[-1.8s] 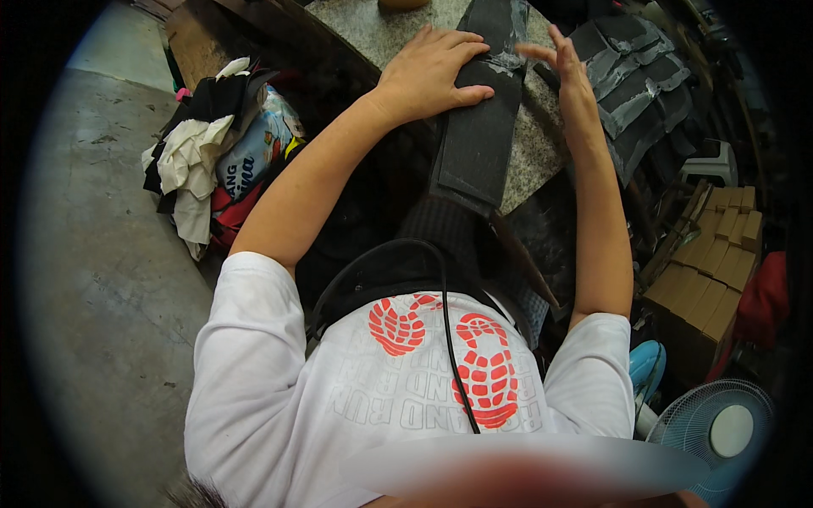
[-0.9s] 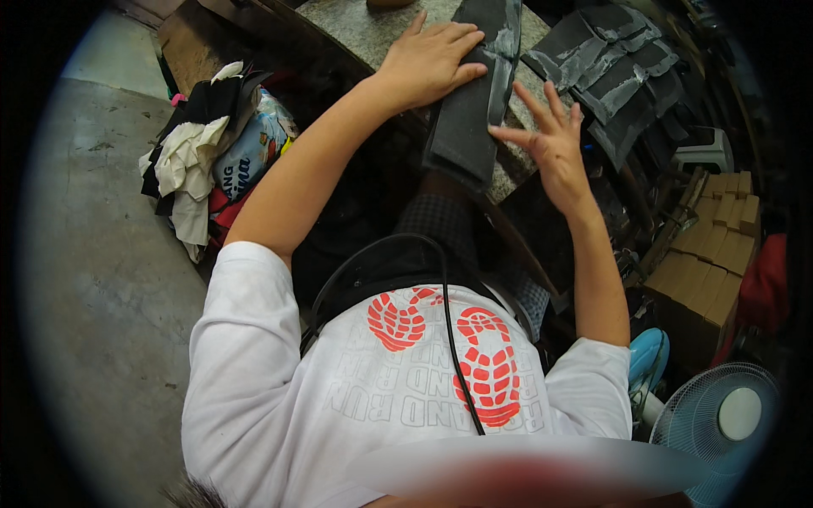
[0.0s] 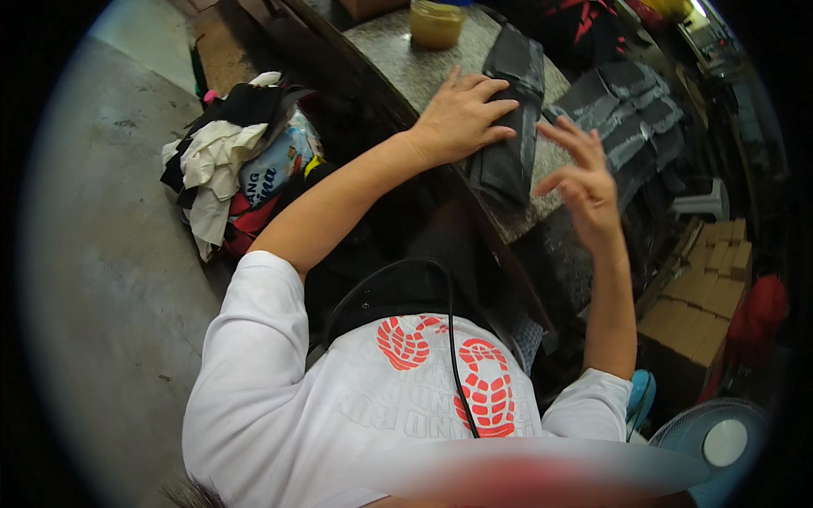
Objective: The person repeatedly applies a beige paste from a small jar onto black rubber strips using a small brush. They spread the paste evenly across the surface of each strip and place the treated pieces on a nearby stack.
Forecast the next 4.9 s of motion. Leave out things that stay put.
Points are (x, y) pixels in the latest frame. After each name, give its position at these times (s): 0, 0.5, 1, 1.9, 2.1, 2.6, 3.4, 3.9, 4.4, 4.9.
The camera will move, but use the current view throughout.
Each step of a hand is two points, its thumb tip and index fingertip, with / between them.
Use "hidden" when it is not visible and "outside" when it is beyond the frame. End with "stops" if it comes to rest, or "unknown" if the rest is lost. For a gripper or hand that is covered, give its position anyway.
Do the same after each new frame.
black rubber strip: (511, 117) (507, 121) (507, 121) (511, 129) (513, 123) (525, 127) stops
left hand: (509, 127)/(514, 94) outside outside (499, 152)/(510, 117) (507, 151)/(514, 113) (516, 156)/(522, 123) (511, 153)/(523, 129) (510, 155)/(523, 129) (514, 140)/(524, 128) (508, 143)/(513, 130)
right hand: (551, 180)/(538, 182) (454, 28)/(470, 4) (499, 58)/(506, 40) (557, 127)/(546, 103) (577, 188)/(536, 167) (540, 210)/(534, 174) (531, 211)/(535, 181) (519, 213)/(529, 178) (480, 224)/(487, 191) (513, 222)/(519, 206)

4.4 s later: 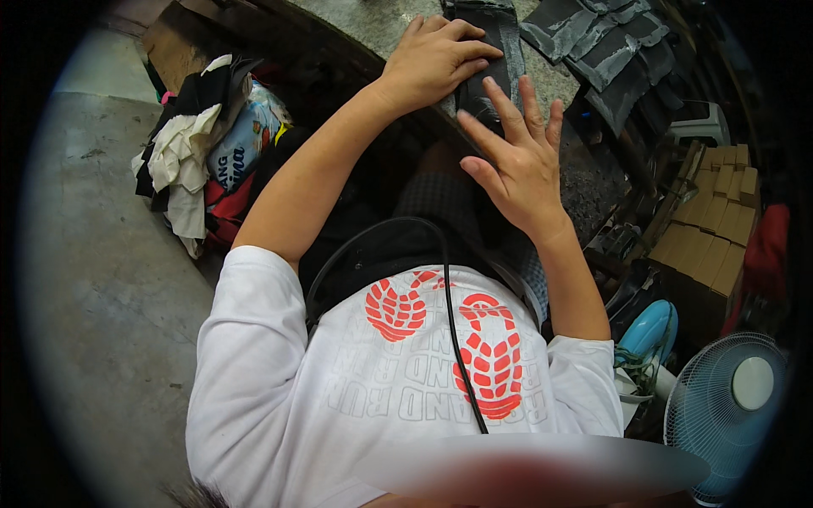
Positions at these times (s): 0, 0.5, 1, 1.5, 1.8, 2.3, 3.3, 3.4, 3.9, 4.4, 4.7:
black rubber strip: (488, 44) (489, 44) (489, 40) (499, 50) (502, 32) outside hidden hidden hidden hidden hidden
black rubber strip: hidden hidden hidden hidden hidden (486, 61) (486, 61) (486, 61) (486, 61) (482, 96) (490, 100)
left hand: (488, 64)/(497, 51) (481, 68)/(485, 54) (476, 58)/(478, 49) (469, 24)/(487, 18) (481, 20)/(496, 13) outside outside outside (472, 24)/outside (465, 43)/(453, 15) (460, 53)/(445, 20)
right hand: (464, 156)/(466, 120) (500, 148)/(505, 132) (540, 130)/(525, 112) outside outside outside outside outside outside (504, 63)/(506, 17) (490, 19)/outside

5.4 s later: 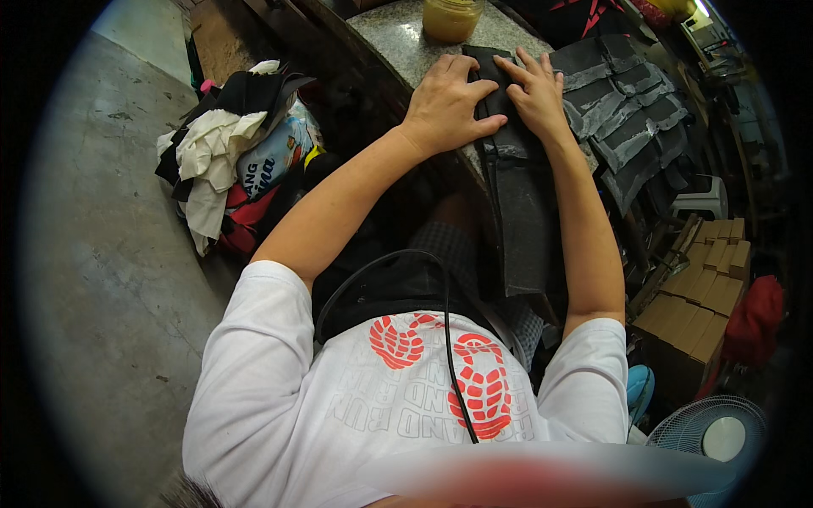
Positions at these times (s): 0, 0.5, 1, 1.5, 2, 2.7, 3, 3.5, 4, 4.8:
black rubber strip: (520, 171) (501, 162) (477, 155) (476, 156) (472, 155) (476, 155) (477, 156) (477, 156) (501, 128) (507, 121)
left hand: (500, 120)/(491, 87) (486, 105)/(492, 75) (489, 95)/(504, 78) (488, 95)/(505, 79) (489, 99)/(502, 78) (490, 97)/(504, 78) (488, 98)/(502, 77) (488, 100)/(502, 79) (510, 64)/(508, 53) outside
right hand: (509, 85)/(493, 56) (536, 71)/(521, 52) (556, 67)/(534, 54) (551, 87)/(523, 79) (522, 156)/(500, 146) (578, 125)/(525, 116) (516, 108)/(521, 85) (517, 82)/(529, 63) (568, 89)/(557, 72) (441, 14)/outside

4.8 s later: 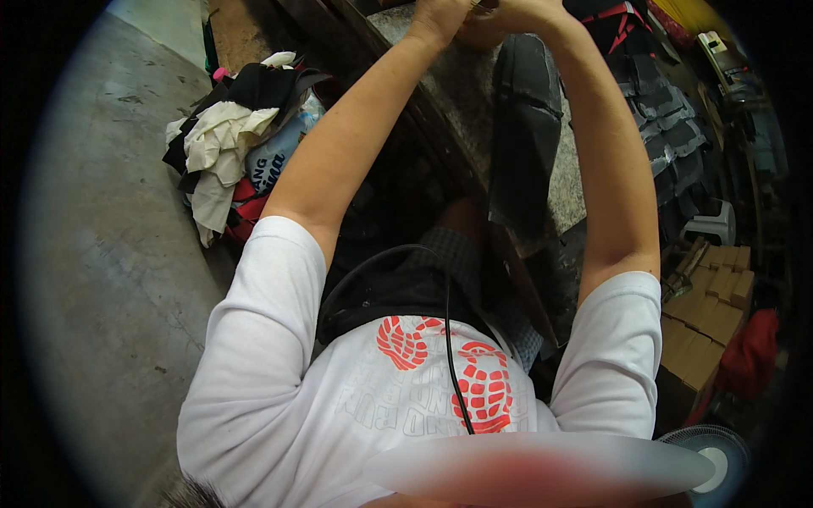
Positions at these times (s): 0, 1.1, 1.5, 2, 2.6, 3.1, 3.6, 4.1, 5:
black rubber strip: (525, 133) (522, 133) (522, 131) (535, 133) (534, 131) (534, 124) (531, 125) (543, 131) (541, 128)
left hand: outside (518, 129)/(526, 96) (520, 131)/(528, 98) (525, 129)/(537, 96) (531, 125)/(535, 97) (526, 130)/(531, 101) (523, 142)/(533, 108) (530, 167)/(530, 101) (528, 161)/(531, 103)
right hand: (467, 18)/outside (546, 140)/(555, 110) (549, 146)/(540, 126) (600, 73)/(567, 71) outside (621, 123)/(572, 102) (564, 234)/(524, 204) (552, 251)/(541, 200) (555, 232)/(518, 198)

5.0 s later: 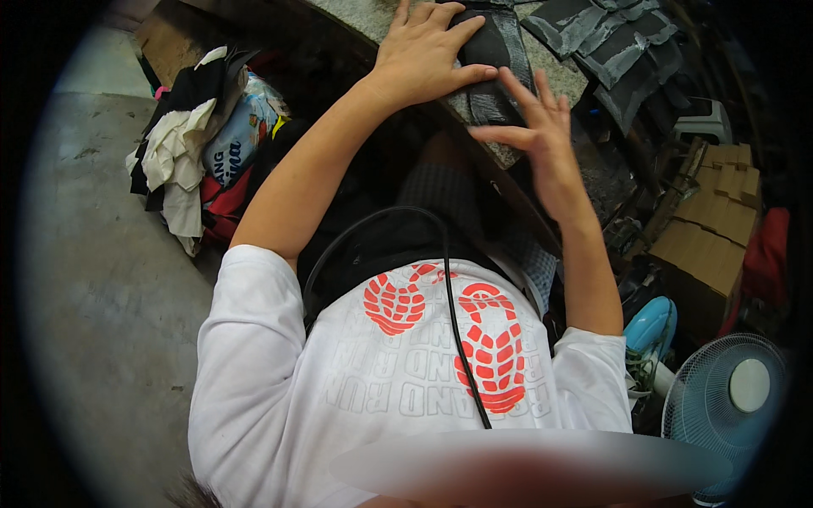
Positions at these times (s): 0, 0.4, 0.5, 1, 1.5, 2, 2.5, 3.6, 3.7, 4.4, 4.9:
black rubber strip: (493, 38) (497, 44) (497, 43) (485, 24) (517, 26) outside hidden hidden hidden hidden hidden
black rubber strip: hidden hidden hidden hidden (479, 33) (479, 33) (479, 33) (479, 33) (479, 33) (479, 33) (498, 59)
left hand: (486, 72)/(473, 14) (485, 75)/(472, 15) (481, 70)/(472, 15) (485, 67)/(490, 34) (475, 50)/(511, 6) outside outside (419, 12)/outside (418, 10)/outside (415, 6)/outside outside
right hand: (531, 133)/(484, 110) (532, 137)/(510, 96) (528, 164)/(508, 122) (633, 65)/(580, 24) outside unknown

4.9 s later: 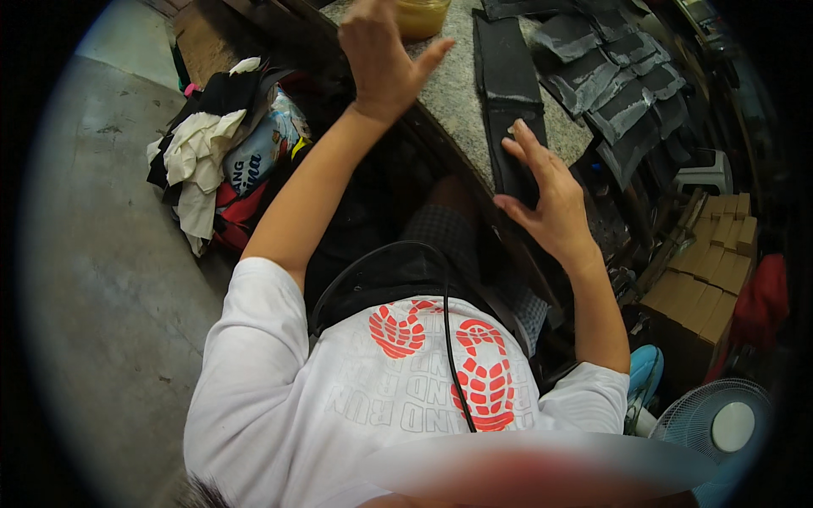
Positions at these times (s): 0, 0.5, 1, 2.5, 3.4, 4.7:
black rubber strip: (512, 112) (501, 159) (505, 163) (475, 124) (478, 128) (483, 129)
left hand: (457, 29)/outside (491, 115)/(492, 90) (493, 116)/(494, 90) (481, 70)/(490, 50) (484, 65)/(493, 43) (487, 70)/(490, 52)
right hand: (500, 196)/(518, 116) (528, 79)/(526, 59) (498, 78)/(520, 53) (537, 103)/(497, 96) (554, 82)/(527, 64) (514, 54)/(506, 40)

